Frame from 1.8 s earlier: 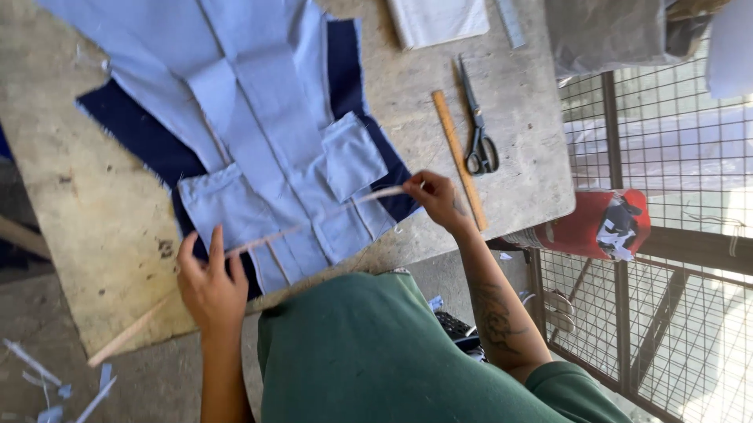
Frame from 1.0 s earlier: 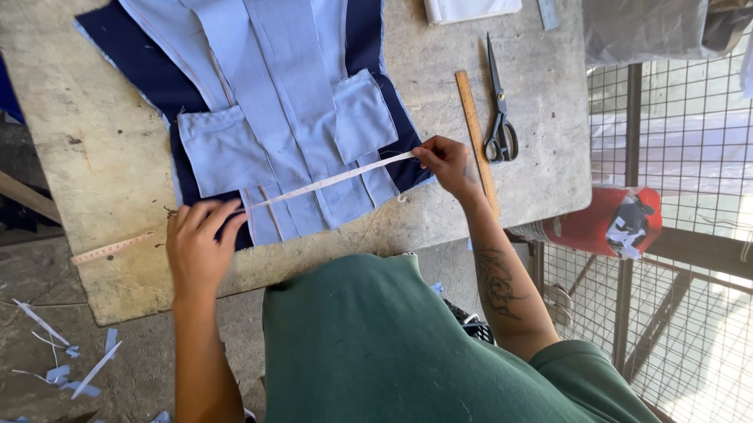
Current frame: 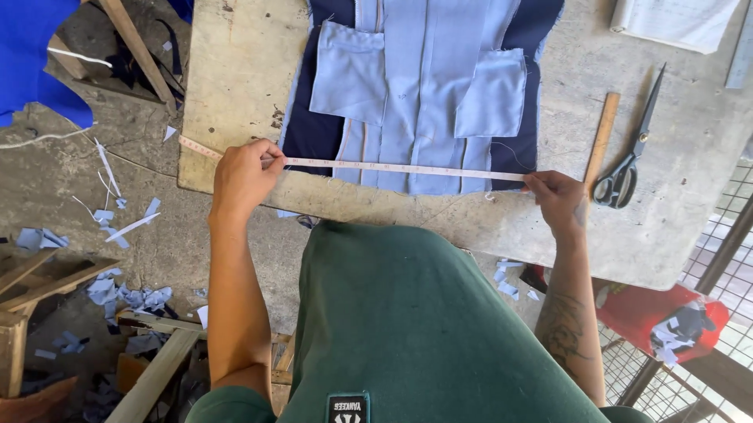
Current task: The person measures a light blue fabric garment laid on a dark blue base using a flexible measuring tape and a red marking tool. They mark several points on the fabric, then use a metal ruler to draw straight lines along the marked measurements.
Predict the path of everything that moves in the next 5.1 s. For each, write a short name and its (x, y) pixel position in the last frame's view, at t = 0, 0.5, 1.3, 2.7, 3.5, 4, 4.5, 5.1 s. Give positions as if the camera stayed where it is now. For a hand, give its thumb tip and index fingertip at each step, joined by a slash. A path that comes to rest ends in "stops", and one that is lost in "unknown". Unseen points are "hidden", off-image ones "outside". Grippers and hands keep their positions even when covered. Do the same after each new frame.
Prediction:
pink measuring tape: (318, 163) (315, 167) (312, 167) (325, 169) (315, 164) (301, 162) (291, 159) (297, 160)
red marking chalk: hidden hidden hidden hidden hidden (344, 162) (288, 172) (292, 174)
left hand: (283, 162)/(281, 162) (284, 164)/(279, 161) (282, 164)/(280, 165) (289, 165)/(281, 164) (285, 161)/(276, 164) (286, 160)/(276, 162) (298, 158)/(277, 161) (301, 159)/(270, 157)
right hand: (528, 178)/(529, 177) (524, 179)/(531, 181) (523, 184)/(535, 189) (527, 183)/(535, 192) (531, 181)/(537, 190) (347, 170)/(339, 157) (289, 172)/(307, 194) (296, 173)/(306, 193)

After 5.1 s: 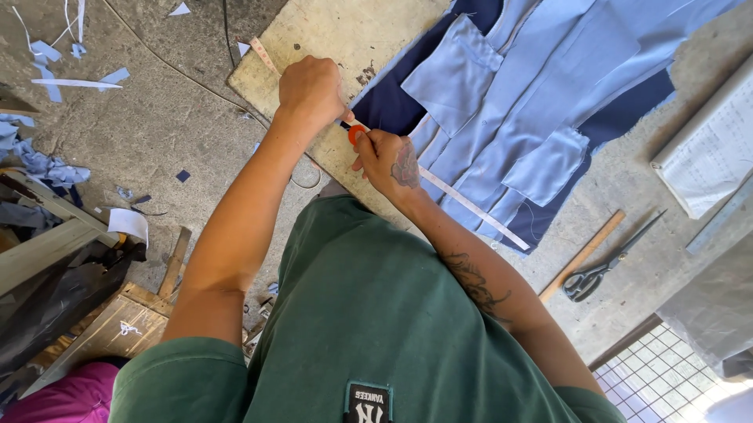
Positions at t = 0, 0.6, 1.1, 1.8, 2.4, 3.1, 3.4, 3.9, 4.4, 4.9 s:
pink measuring tape: (352, 121) (363, 129) (361, 135) (360, 134) (440, 91) (448, 109) (485, 101) (466, 48) (460, 46) outside
red marking chalk: (356, 135) (438, 144) (565, 269) (537, 259) (539, 252) (611, 273) (621, 229) (601, 147) (707, 162) (515, 82)
left hand: (355, 123)/(327, 103) (355, 125)/(328, 100) (346, 120)/(313, 122) (349, 119)/(327, 121) (532, 208)/(556, 204) (537, 239)/(558, 233) (590, 169)/(625, 150) (576, 156)/(601, 133) (596, 105)/(619, 60) outside
right hand: (363, 136)/(357, 160) (446, 143)/(441, 169) (565, 269)/(558, 269) (541, 262)/(529, 266) (535, 250)/(534, 263) (610, 270)/(599, 277) (615, 227)/(612, 226) (602, 145)/(597, 163) (707, 164)/(680, 168) (514, 87)/(515, 114)

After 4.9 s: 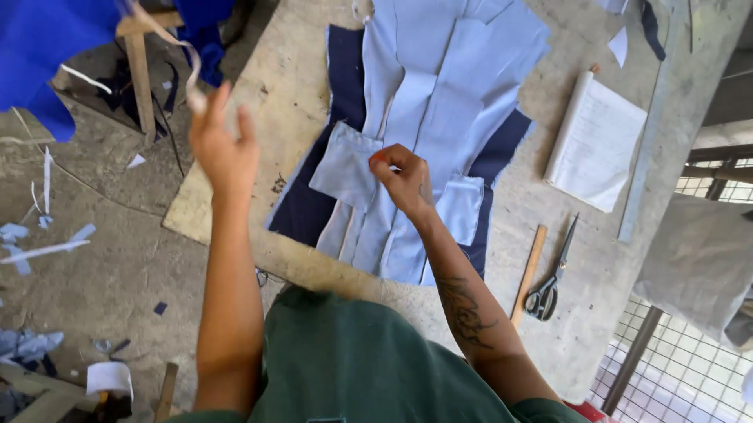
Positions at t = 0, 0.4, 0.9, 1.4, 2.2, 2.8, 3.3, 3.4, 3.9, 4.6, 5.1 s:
pink measuring tape: (188, 65) (319, 207) (377, 134) (386, 255) (507, 254) (493, 255) (501, 257) (503, 257) (529, 255) (521, 273) (521, 273)
red marking chalk: (375, 162) (359, 276) (404, 250) (537, 216) (689, 178) hidden hidden hidden hidden hidden hidden
curved metal ruler: hidden hidden hidden hidden outside (628, 75) (677, 45) (690, 37) outside (536, 116) (549, 182)
left hand: (242, 115)/(233, 90) (343, 169)/(371, 137) (438, 186)/(477, 184) (434, 203)/(454, 201) (552, 270)/(540, 273) (529, 262)/(532, 251) (541, 262)/(531, 262) (545, 264)/(531, 259) (564, 283)/(570, 260) (623, 62)/(613, 78) (498, 204)/(505, 180)
right hand: (377, 165)/(385, 184) (346, 261)/(331, 260) (395, 226)/(393, 217) (455, 338)/(454, 344) (692, 174)/(683, 173) (661, 49)/(674, 41) unknown

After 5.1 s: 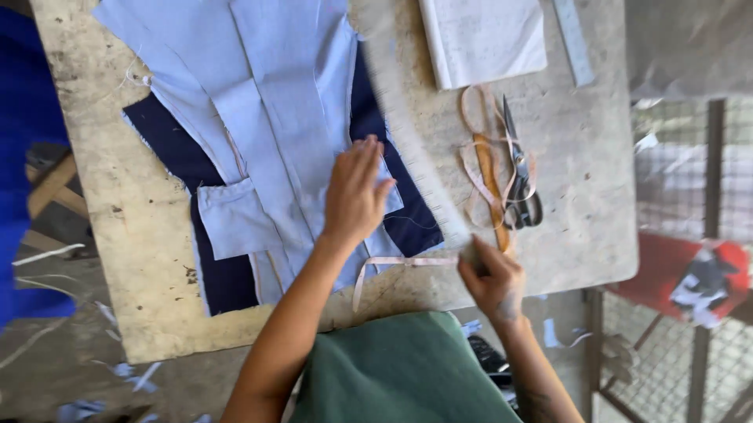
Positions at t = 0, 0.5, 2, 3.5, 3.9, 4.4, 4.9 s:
curved metal ruler: (401, 123) (387, 102) (369, 135) (382, 139) (378, 135) stops
left hand: (382, 170)/(372, 141) (369, 159)/(361, 127) (373, 139)/(373, 94) (380, 137)/(375, 82) (377, 126)/(375, 80) stops
right hand: (460, 260)/(470, 238) (416, 230)/(428, 210) (384, 129)/(383, 121) (392, 200)/(403, 186) (386, 195)/(396, 179) (384, 197)/(392, 175) (391, 184)/(387, 159)

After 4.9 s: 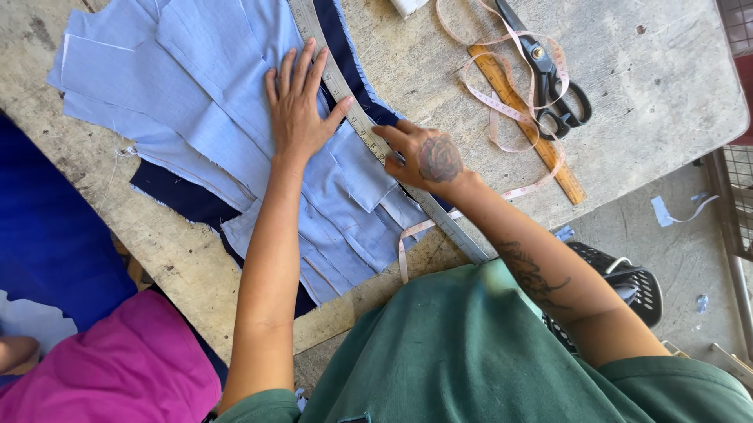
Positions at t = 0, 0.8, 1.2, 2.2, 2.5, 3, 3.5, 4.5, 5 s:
left hand: (353, 96)/(326, 49) (353, 97)/(327, 49) (359, 109)/(327, 49) (357, 119)/(327, 49) stops
right hand: (391, 153)/(376, 129) (379, 120)/(381, 123) (375, 139)/(373, 116) (425, 210)/(431, 195) (425, 212)/(418, 172) (425, 206)/(400, 164) (408, 172)/(398, 164) (391, 111)/(385, 120) (366, 85)/(376, 94)

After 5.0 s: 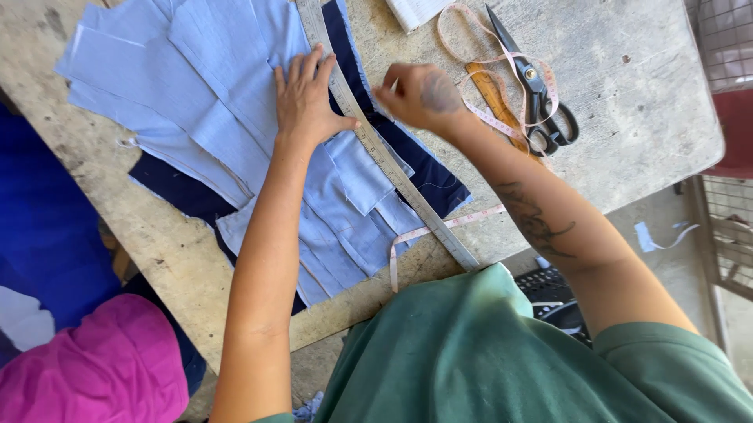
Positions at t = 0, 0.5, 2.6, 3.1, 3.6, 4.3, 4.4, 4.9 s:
pink measuring tape: (504, 127) (504, 127) (504, 127) (504, 127) (504, 127) (533, 157) (514, 136) (514, 136)
red marking chalk: hidden (348, 38) (384, 117) hidden hidden hidden hidden hidden
curved metal ruler: (359, 125) (357, 127) (360, 130) (360, 119) (319, 108) (476, 102) (414, 116) (395, 151)
left hand: (359, 124)/(333, 55) (358, 128)/(325, 46) (355, 122)/(327, 51) (358, 115)/(333, 47) (362, 134)/(346, 122) (493, 243)/(511, 239) (451, 221)/(453, 207) (422, 174)/(377, 131)
right hand: (375, 87)/(383, 96) (343, 40)/(363, 54) (388, 121)/(411, 130) (443, 246)/(456, 233) (480, 262)/(484, 254) (531, 248)/(542, 233) (508, 260)/(520, 247) (487, 273)/(497, 266)

